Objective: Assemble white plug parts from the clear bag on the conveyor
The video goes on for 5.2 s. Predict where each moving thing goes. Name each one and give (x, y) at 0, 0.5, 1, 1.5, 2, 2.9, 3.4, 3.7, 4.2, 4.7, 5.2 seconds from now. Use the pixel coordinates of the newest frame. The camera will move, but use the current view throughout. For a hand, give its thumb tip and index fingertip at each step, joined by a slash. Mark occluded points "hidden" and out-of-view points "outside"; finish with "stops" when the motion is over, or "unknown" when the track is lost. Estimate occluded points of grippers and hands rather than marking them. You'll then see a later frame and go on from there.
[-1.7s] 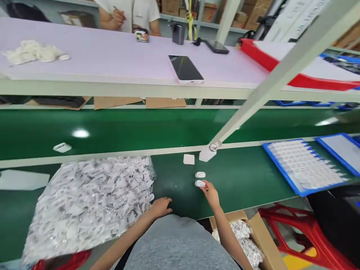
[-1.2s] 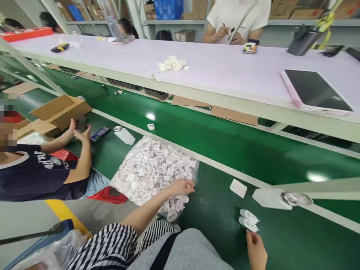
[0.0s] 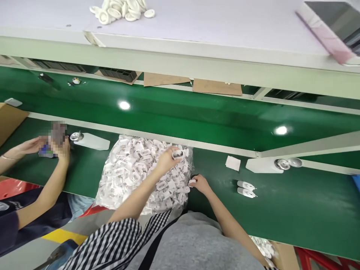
white charger housing: (178, 154) (217, 192) (220, 195) (217, 192) (217, 190) (245, 204) (248, 200) (244, 198) stops
white plug cap with prongs: (192, 181) (230, 194) (219, 190) (215, 189) (216, 188) (245, 203) (248, 199) (245, 197) stops
white plug cap with prongs: hidden hidden hidden hidden hidden hidden hidden hidden hidden (189, 180) (204, 175)
left hand: (179, 158)/(178, 151) (213, 195)/(215, 184) (209, 190)/(211, 182) (212, 193)/(213, 188) (212, 192)/(213, 188) (226, 214)/(228, 205) (202, 194)/(201, 188) (176, 171)/(177, 167) (119, 130)/(120, 129) (130, 133)/(131, 134) (132, 130)/(136, 129)
right hand: (190, 184)/(192, 182) (226, 189)/(227, 189) (221, 193)/(220, 190) (217, 193)/(215, 185) (217, 192)/(215, 185) (247, 209)/(245, 201) (250, 203)/(251, 201) unknown

